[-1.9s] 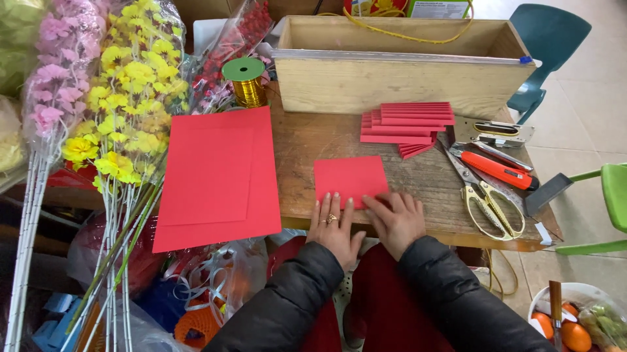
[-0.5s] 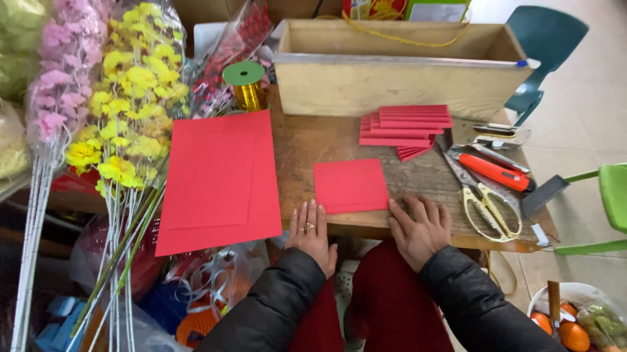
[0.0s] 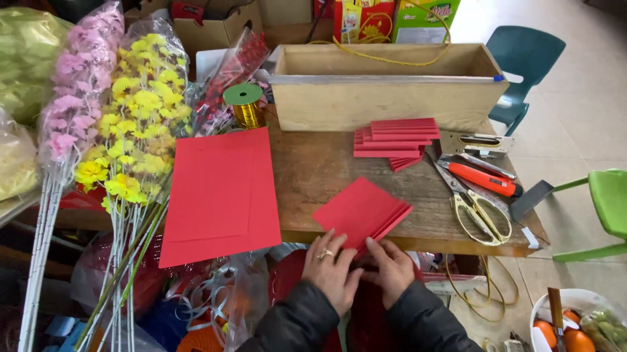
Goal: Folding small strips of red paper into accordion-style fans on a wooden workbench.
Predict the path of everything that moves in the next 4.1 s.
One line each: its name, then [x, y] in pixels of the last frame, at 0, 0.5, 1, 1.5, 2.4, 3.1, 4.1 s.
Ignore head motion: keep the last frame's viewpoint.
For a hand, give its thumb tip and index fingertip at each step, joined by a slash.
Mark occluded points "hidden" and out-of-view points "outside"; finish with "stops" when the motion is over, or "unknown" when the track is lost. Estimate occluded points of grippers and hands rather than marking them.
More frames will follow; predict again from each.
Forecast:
small pleated red paper: [362, 214] [368, 198] [359, 197] [349, 201] stops
left hand: [359, 271]/[354, 253] [357, 234]/[339, 202] [348, 221]/[351, 217] [348, 222]/[348, 219] [346, 223]/[342, 218] [344, 230]/[343, 218] [381, 239]/[379, 211]
right hand: [369, 240]/[372, 246] [390, 209]/[389, 205] [371, 221]/[363, 216] [368, 221]/[366, 216] [366, 214]/[366, 212] [362, 221]/[364, 214] [384, 244]/[380, 211]

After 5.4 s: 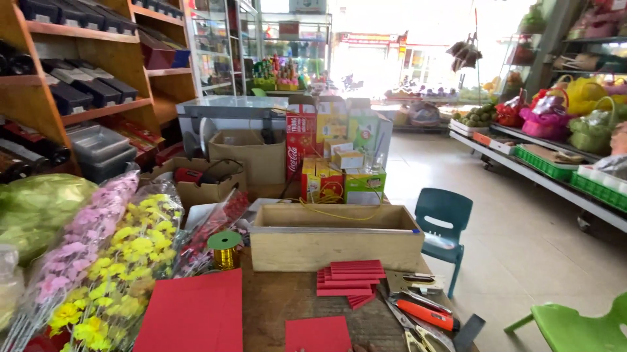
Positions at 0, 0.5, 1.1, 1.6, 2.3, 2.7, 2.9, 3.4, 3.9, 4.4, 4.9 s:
small pleated red paper: hidden outside outside outside outside outside outside outside [311, 331] [312, 337] [313, 337]

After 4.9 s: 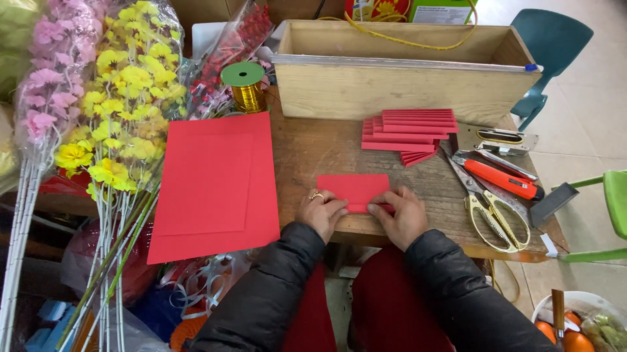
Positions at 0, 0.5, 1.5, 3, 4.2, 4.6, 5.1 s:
small pleated red paper: [354, 193] [353, 194] [353, 193] [358, 203] [327, 274] [337, 287] [355, 325]
left hand: [348, 210]/[346, 205] [349, 213]/[345, 208] [349, 230]/[346, 201] [325, 251]/[329, 218] [339, 268]/[323, 255] [350, 286]/[331, 252] [351, 311]/[344, 266]
right hand: [372, 206]/[372, 203] [372, 206]/[371, 204] [368, 226]/[365, 206] [364, 264]/[360, 253] [354, 305]/[352, 269] [370, 290]/[358, 300] [387, 311]/[378, 315]

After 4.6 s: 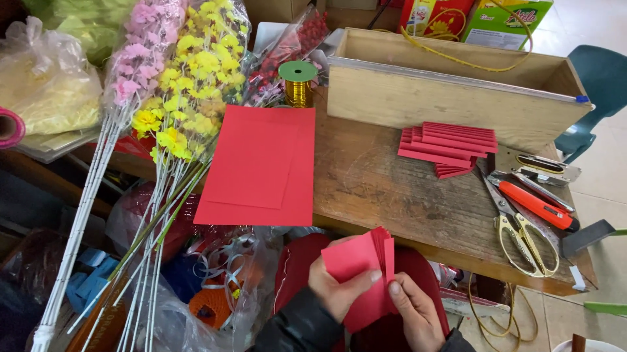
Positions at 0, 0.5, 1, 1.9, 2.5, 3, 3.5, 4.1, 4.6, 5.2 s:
small pleated red paper: [362, 274] [378, 308] [371, 308] [385, 261] [379, 197] stops
left hand: [377, 272]/[362, 240] [379, 291]/[378, 250] [369, 283]/[368, 250] [357, 252]/[367, 230] [378, 211]/[377, 216] [372, 210]/[373, 205] [371, 214]/[372, 208] [387, 236]/[376, 204] [378, 243]/[376, 204] [371, 266]/[377, 207]
right hand: [393, 284]/[380, 291] [408, 304]/[398, 308] [407, 309]/[395, 302] [415, 259]/[412, 252] [392, 218]/[390, 215] [387, 209]/[388, 205] [392, 210]/[391, 207] [389, 218]/[389, 207] [392, 225]/[391, 206] [413, 228]/[411, 206]

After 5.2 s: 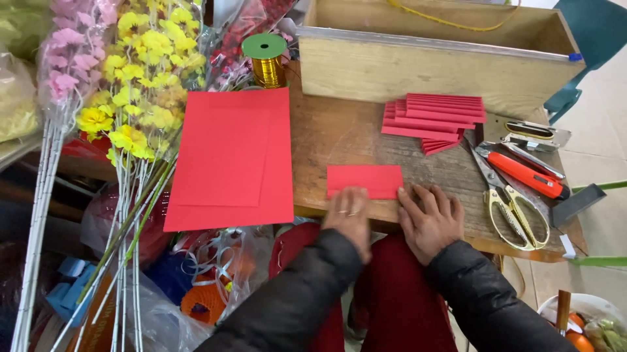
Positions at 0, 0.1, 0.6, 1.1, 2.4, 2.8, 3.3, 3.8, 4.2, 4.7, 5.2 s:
small pleated red paper: [364, 182] [364, 183] [368, 190] [390, 210] [377, 191] stops
left hand: [361, 254]/[363, 193] [337, 253]/[339, 193] [327, 224]/[331, 198] [380, 267]/[365, 244] [366, 200]/[365, 192] [362, 199]/[360, 192] [363, 201]/[360, 195] [364, 202]/[361, 196] [363, 204]/[362, 196] [363, 226]/[364, 192] [390, 226]/[392, 192]
right hand: [401, 212]/[399, 189] [402, 214]/[399, 189] [412, 226]/[418, 196] [380, 229]/[379, 220] [394, 197]/[392, 191] [396, 193]/[394, 190] [393, 196]/[391, 193] [393, 199]/[392, 195] [391, 201]/[391, 197] [372, 220]/[373, 194] [408, 218]/[408, 195]

